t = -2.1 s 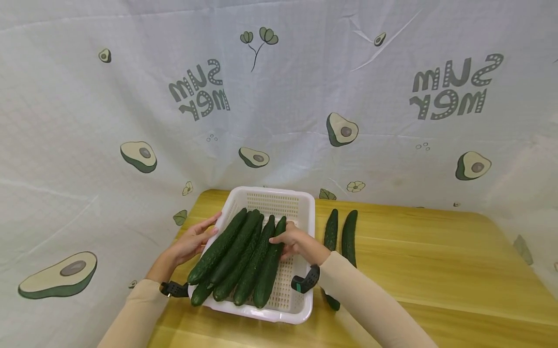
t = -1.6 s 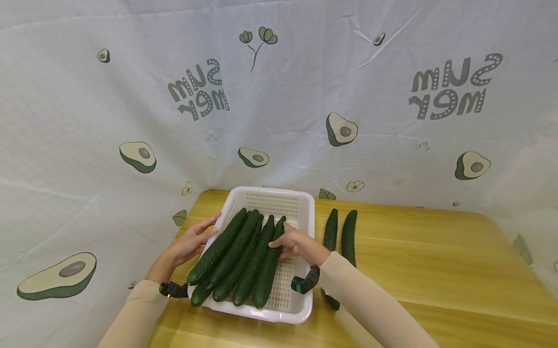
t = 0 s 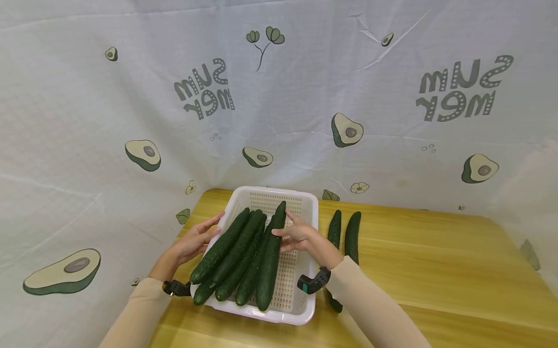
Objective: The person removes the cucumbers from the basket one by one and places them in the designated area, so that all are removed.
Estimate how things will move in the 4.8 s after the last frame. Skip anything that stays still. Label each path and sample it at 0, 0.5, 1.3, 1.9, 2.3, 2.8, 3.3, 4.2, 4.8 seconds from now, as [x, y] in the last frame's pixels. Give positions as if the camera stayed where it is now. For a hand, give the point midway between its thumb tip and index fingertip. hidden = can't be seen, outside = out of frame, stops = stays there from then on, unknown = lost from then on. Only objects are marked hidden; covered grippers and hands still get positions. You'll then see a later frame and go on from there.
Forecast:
dark green cucumber: [271, 256] [277, 248] [307, 238] [327, 237] [338, 239] [355, 241] [366, 247] [373, 256] [371, 258]
right hand: [290, 221] [297, 212] [327, 202] [349, 204] [360, 210] [375, 214] [385, 219] [386, 229] [385, 233]

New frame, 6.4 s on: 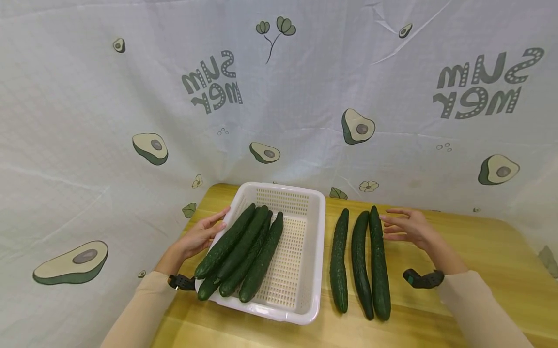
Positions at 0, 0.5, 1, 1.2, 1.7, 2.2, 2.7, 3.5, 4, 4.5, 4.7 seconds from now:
right hand: [396, 214] [368, 190] [332, 186] [318, 192] [300, 206] [292, 217] [290, 226] [287, 234] stops

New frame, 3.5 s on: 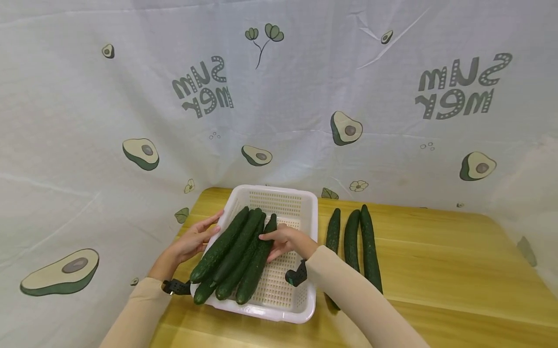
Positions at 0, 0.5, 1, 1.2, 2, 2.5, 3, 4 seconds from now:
dark green cucumber: [258, 260] [258, 261] [258, 260] [259, 260] [270, 252] [280, 250] [307, 245] [358, 250]
right hand: [280, 235] [278, 236] [278, 234] [277, 234] [286, 215] [297, 210] [323, 205] [372, 212]

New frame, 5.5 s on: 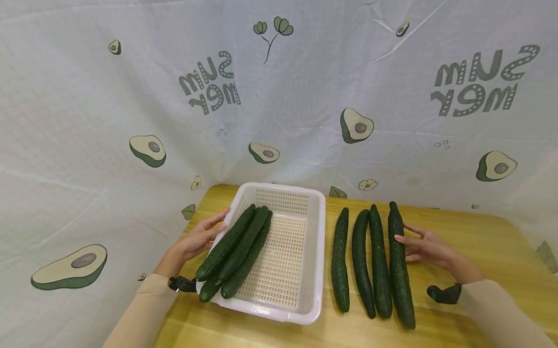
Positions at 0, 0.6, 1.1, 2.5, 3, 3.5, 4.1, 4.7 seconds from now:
right hand: [414, 232] [411, 234] [409, 238] [414, 225] [397, 204] [373, 195] [345, 192] [311, 198]

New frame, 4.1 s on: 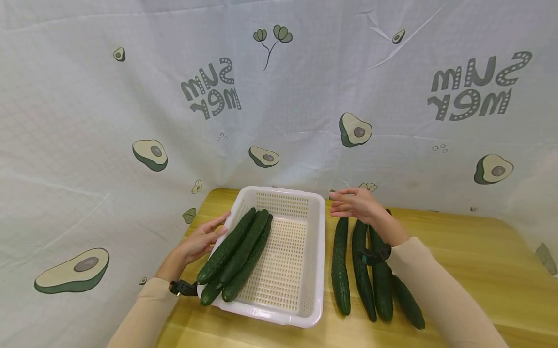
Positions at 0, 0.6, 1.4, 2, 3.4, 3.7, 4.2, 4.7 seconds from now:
dark green cucumber: [245, 248] [245, 248] [245, 248] [246, 248] [247, 249] [252, 245] [266, 238] [279, 235]
right hand: [345, 195] [311, 201] [276, 216] [269, 220] [272, 222] [275, 218] [286, 207] [298, 202]

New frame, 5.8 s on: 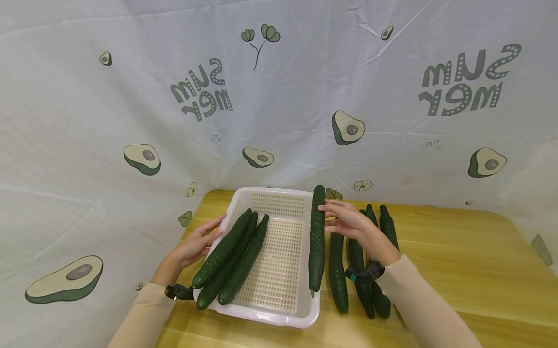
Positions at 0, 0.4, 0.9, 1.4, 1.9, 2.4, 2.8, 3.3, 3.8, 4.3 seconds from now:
dark green cucumber: [317, 238] [330, 241] [351, 242] [373, 246] [390, 254] [406, 259] [415, 261] [417, 262] [414, 263] [411, 264]
right hand: [334, 205] [347, 208] [368, 208] [389, 213] [400, 220] [416, 227] [424, 229] [421, 230] [418, 230] [423, 232]

